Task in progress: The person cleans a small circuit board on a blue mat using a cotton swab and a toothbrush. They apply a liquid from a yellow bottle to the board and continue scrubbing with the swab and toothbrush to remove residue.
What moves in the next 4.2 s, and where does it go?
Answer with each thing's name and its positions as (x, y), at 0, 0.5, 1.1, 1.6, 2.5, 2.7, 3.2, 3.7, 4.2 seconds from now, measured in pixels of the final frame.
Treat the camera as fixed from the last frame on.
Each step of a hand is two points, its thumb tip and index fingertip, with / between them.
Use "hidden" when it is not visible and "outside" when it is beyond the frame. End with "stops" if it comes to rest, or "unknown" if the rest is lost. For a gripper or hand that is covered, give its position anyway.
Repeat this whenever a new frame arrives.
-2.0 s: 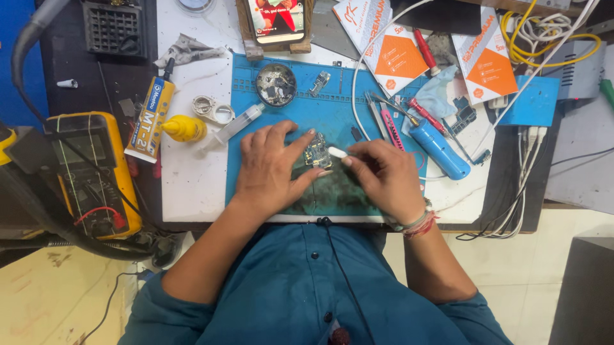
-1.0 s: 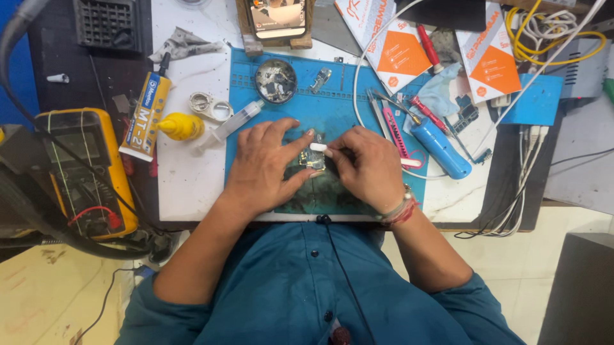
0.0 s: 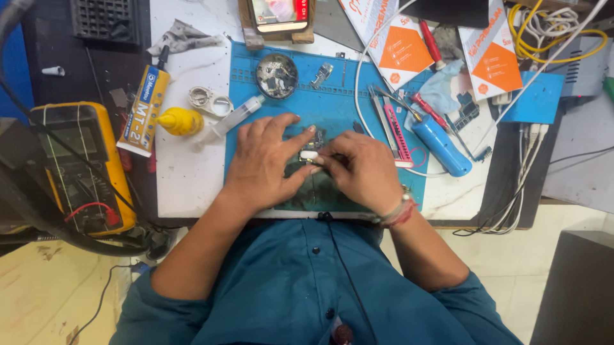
white and pink toothbrush: (357, 159) (370, 163) (353, 161) (350, 174) (371, 163) (368, 163) (366, 160) (367, 163) (363, 166)
left hand: (312, 173)/(312, 133) (311, 171)/(311, 133) (309, 169)/(309, 131) (305, 158)/(309, 133) (313, 171)/(309, 132) stops
right hand: (321, 163)/(327, 159) (329, 163)/(335, 159) (320, 155)/(323, 149) (317, 179)/(314, 177) (332, 159)/(338, 155) (328, 160)/(333, 157) (325, 154)/(330, 152) (325, 159)/(329, 156) (322, 161)/(326, 159)

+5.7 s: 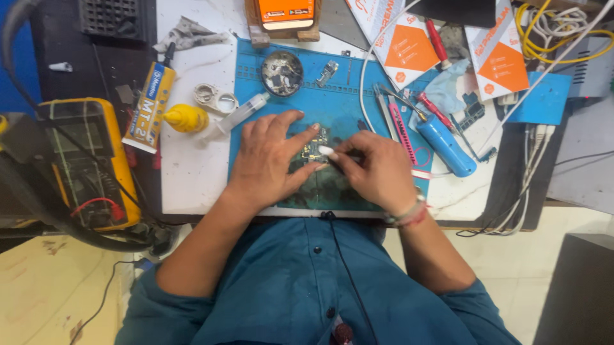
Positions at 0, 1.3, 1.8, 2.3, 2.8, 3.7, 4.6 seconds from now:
right hand: (333, 156)/(339, 155) (336, 170)/(338, 165) (331, 171)/(333, 167) stops

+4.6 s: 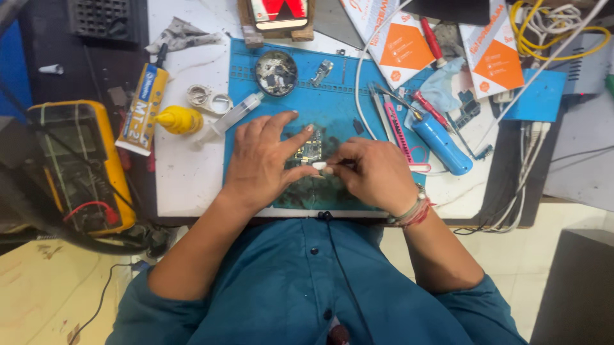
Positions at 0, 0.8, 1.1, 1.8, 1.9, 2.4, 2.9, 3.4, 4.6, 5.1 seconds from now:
white and pink toothbrush: (371, 167) (356, 164) (353, 163) (413, 138) stops
pink-handled precision knife: (397, 129) (397, 129) (397, 129) (397, 129) (397, 129) (399, 131) (349, 197) (341, 206) (346, 207) (404, 178)
left hand: (311, 174)/(308, 130) (312, 173)/(308, 130) (312, 173)/(308, 129) (316, 172)/(304, 127) (315, 172)/(304, 128) (314, 173)/(304, 129) (311, 183)/(313, 171) (282, 182)/(283, 181) (299, 210)/(274, 207) (271, 185)/(273, 166)
right hand: (327, 167)/(330, 163) (316, 161)/(322, 159) (314, 158)/(321, 157) (393, 120)/(399, 111) (397, 119)/(402, 110) (394, 121)/(399, 112) (323, 188)/(324, 176) (325, 204)/(325, 196) (337, 207)/(334, 198) (396, 169)/(394, 159)

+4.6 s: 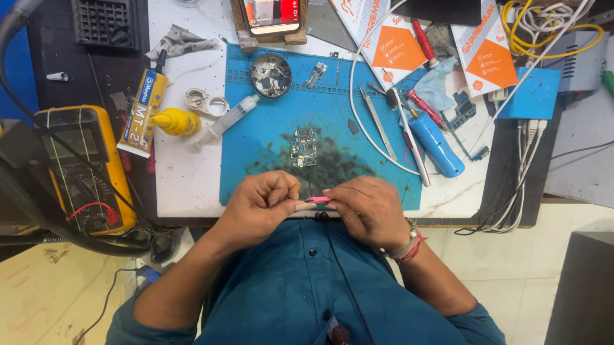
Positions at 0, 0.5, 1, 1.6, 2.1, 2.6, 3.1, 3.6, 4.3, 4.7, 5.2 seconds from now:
pink-handled precision knife: (340, 202) (398, 173) (354, 166) (346, 169) (344, 171) (336, 178) (335, 178) (333, 180) (333, 177) (332, 178) (344, 173)
left hand: (295, 206)/(268, 203) (266, 180)/(268, 162) (307, 170)/(295, 122) (306, 165)/(298, 125) stops
right hand: (331, 203)/(329, 194) (391, 164)/(388, 155) (335, 158)/(337, 144) (323, 157)/(327, 150) (323, 159)/(327, 153) (317, 165)/(321, 157) (317, 164)/(320, 156) (316, 165)/(318, 155) (315, 163)/(318, 153) (314, 163)/(318, 152) (324, 157)/(327, 150)

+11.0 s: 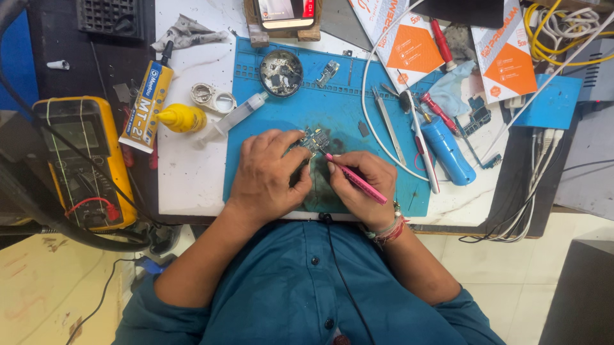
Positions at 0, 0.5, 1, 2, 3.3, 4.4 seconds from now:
pink-handled precision knife: (355, 177) (363, 176) (377, 169) (358, 173) (354, 174) (362, 167)
left hand: (307, 169)/(306, 153) (308, 173)/(306, 143) (293, 168)/(310, 141) (302, 163)/(304, 144) stops
right hand: (332, 164)/(337, 157) (338, 161)/(343, 154) (355, 151)/(361, 146) (335, 167)/(336, 158) (333, 167)/(333, 159) (343, 154)/(347, 146)

